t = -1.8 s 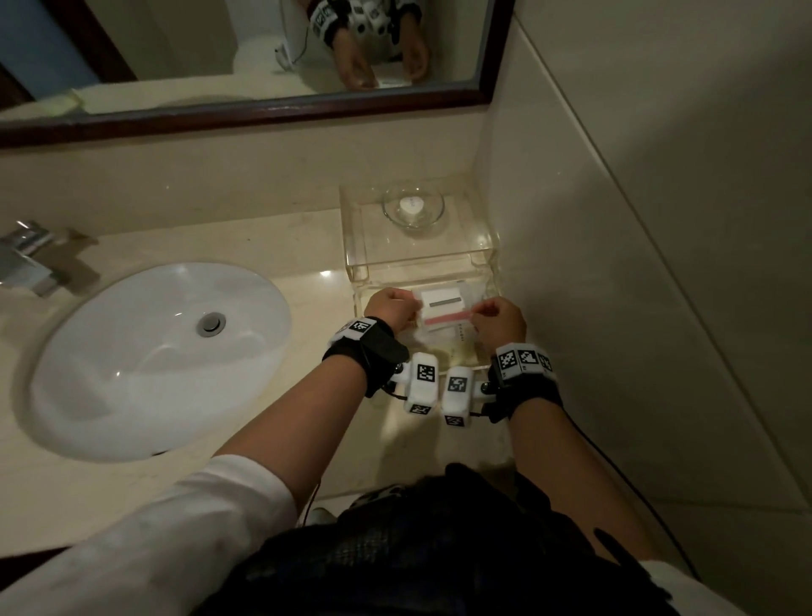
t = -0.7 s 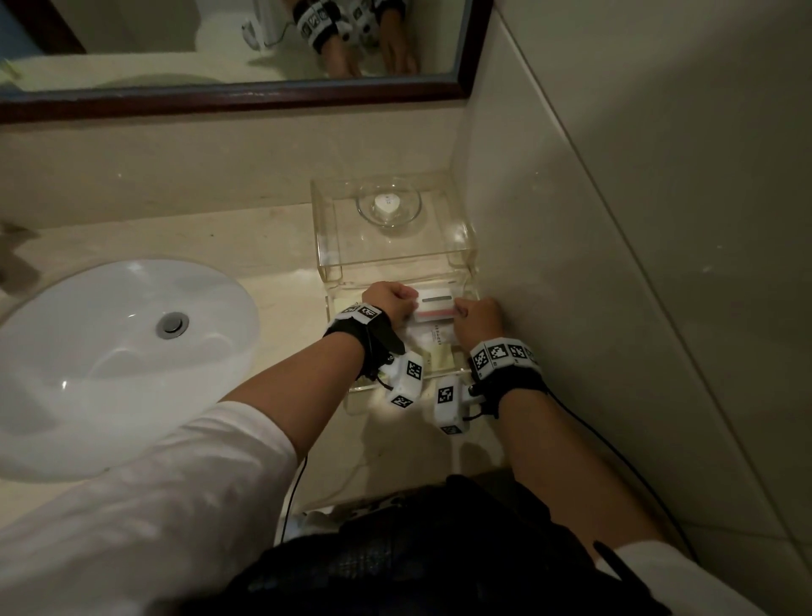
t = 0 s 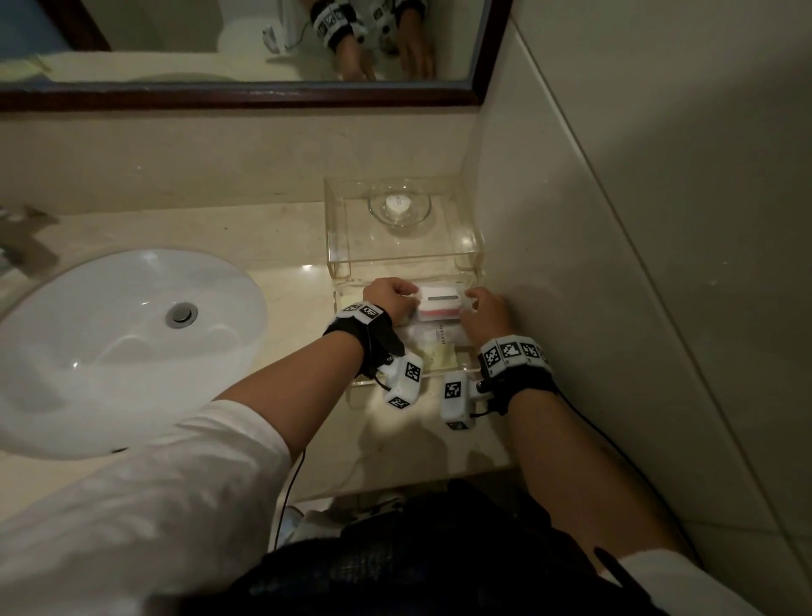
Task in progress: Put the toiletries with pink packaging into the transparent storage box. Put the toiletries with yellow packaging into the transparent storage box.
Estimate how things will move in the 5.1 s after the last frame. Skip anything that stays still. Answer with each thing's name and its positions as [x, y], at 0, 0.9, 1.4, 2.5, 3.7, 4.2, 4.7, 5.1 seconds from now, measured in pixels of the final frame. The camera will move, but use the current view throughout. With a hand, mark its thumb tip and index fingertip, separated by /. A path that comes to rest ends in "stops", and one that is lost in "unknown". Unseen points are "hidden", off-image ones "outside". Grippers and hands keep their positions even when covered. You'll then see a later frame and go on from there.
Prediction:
yellow striped sachet: hidden outside outside outside outside outside [58, 344] [227, 331]
left hand: [417, 298]/[416, 290] [222, 325]/[228, 323] outside outside outside outside [30, 347]/[36, 339] [199, 328]/[209, 321]
right hand: [463, 309]/[465, 292] [291, 312]/[279, 311] [36, 378]/[31, 385] outside outside outside [99, 350]/[93, 345] [248, 332]/[251, 336]

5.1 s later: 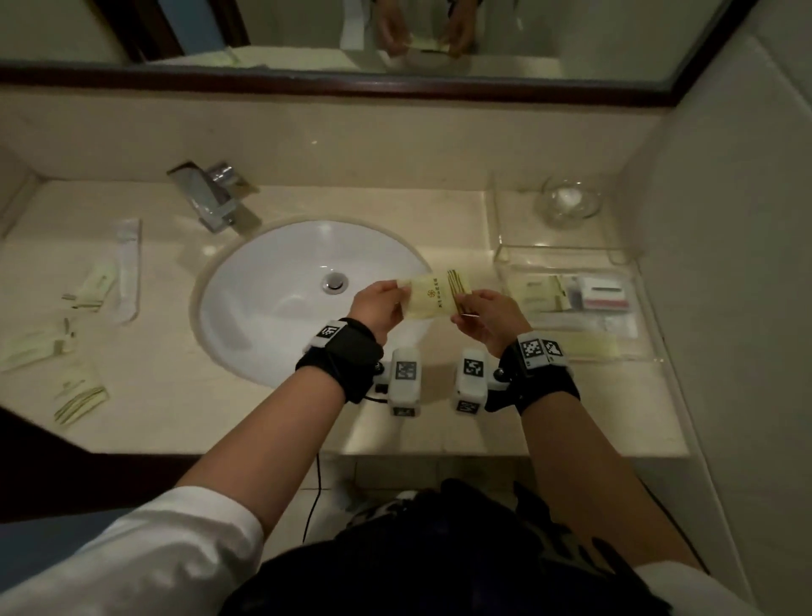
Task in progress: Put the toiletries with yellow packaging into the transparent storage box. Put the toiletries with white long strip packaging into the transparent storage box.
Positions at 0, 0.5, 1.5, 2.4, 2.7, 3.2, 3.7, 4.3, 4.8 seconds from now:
yellow striped sachet: [434, 295] [552, 294] [552, 290] [541, 291] stops
left hand: [409, 289]/[408, 285] [520, 290]/[523, 287] [525, 284]/[526, 283] [509, 281]/[514, 277] [508, 281]/[518, 275] [505, 261]/[508, 261] [438, 254]/[433, 267] [195, 300]/[193, 311] [117, 317]/[90, 330]
right hand: [456, 297]/[458, 300] [573, 297]/[581, 298] [577, 291]/[577, 299] [553, 291]/[579, 300] [553, 289]/[573, 300] [559, 263]/[580, 282] [482, 251]/[504, 264] [262, 285]/[291, 303] [151, 309]/[168, 318]

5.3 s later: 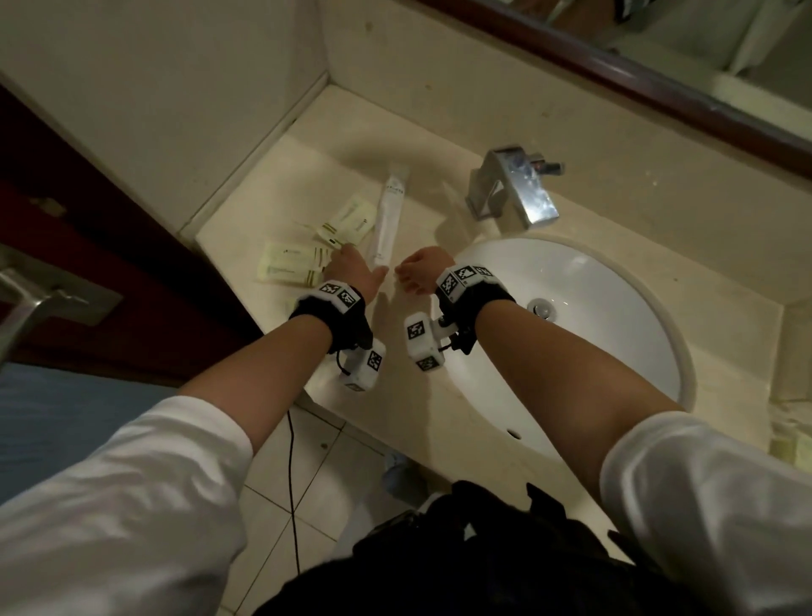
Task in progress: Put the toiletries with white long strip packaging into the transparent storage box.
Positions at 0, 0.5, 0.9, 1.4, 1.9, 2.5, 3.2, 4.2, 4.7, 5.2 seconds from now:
long white strip packet: [388, 218] [392, 217] [391, 218] [390, 225] [418, 240] [619, 295] outside outside outside outside
left hand: [388, 267]/[354, 263] [386, 266]/[368, 262] [381, 262]/[375, 260] [376, 267]/[370, 264] [358, 288]/[361, 281] [550, 257]/[554, 264] [774, 432]/[779, 436] [801, 498]/outside [790, 492]/[799, 481] [789, 489]/[786, 489]
right hand: [394, 268]/[396, 280] [391, 258]/[393, 267] [387, 251]/[390, 257] [392, 239]/[391, 246] [455, 213]/[459, 220] [693, 322]/[687, 330] outside outside outside outside

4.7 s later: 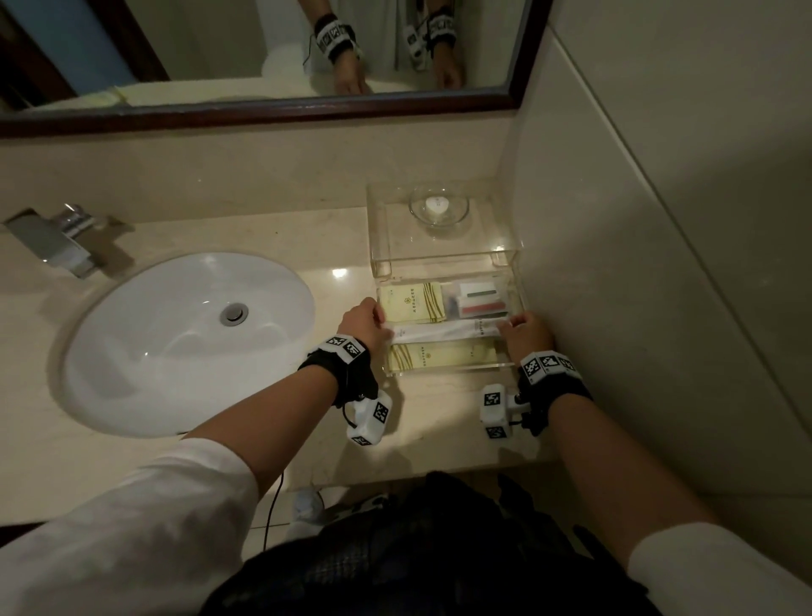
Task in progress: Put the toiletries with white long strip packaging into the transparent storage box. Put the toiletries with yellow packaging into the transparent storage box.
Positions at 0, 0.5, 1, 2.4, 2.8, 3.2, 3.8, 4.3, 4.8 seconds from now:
left hand: [387, 333]/[381, 321] [388, 331]/[387, 332] [393, 327]/[391, 327] [389, 337]/[389, 337] [386, 325]/[377, 331] [323, 319]/[316, 331] [46, 370]/[54, 379] outside outside
right hand: [500, 322]/[506, 327] [504, 323]/[514, 322] [510, 320]/[514, 321] [508, 328]/[514, 328] [500, 312]/[506, 321] [414, 287]/[424, 294] [143, 323]/[141, 330] outside outside

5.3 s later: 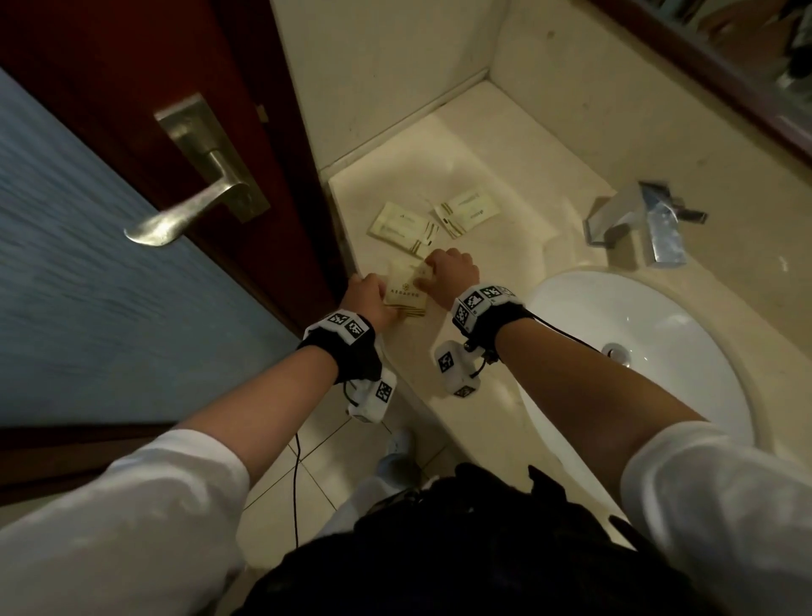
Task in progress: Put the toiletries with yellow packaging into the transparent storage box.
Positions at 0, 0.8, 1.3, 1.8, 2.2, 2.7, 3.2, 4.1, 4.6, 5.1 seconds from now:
yellow striped sachet: [407, 287] [515, 270] [663, 379] outside outside outside outside outside outside outside
left hand: [402, 313]/[388, 295] [495, 253]/[482, 264] [655, 351]/[644, 359] outside outside outside outside outside outside outside
right hand: [415, 278]/[429, 264] [535, 284]/[537, 290] [691, 409]/[693, 418] outside outside outside outside outside outside outside

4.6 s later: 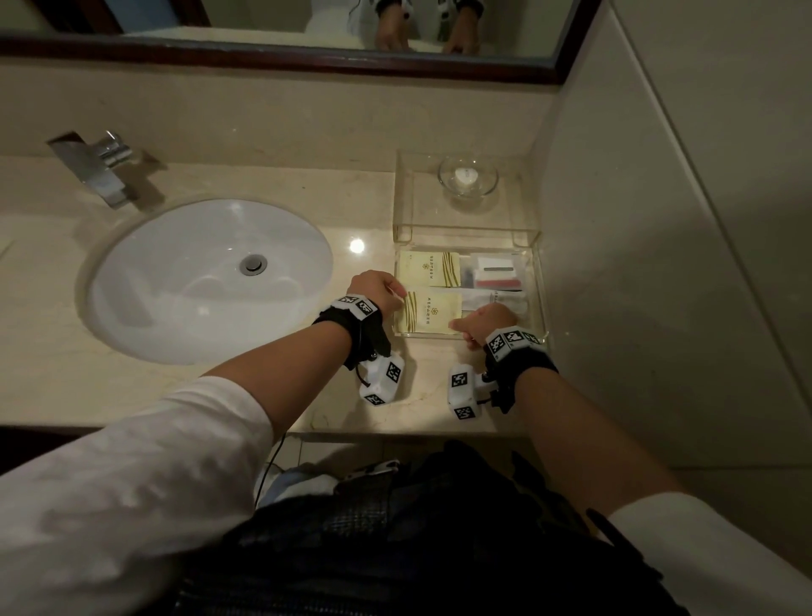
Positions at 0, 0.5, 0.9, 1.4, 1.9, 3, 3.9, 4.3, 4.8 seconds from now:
left hand: [399, 302]/[404, 295] [399, 303]/[403, 298] [391, 285]/[392, 287] [296, 262]/[298, 263] [81, 304]/[75, 305] outside outside outside outside
right hand: [450, 326]/[464, 332] [456, 330]/[480, 317] [464, 283]/[471, 308] [364, 251]/[376, 259] [141, 269]/[150, 274] outside outside outside outside

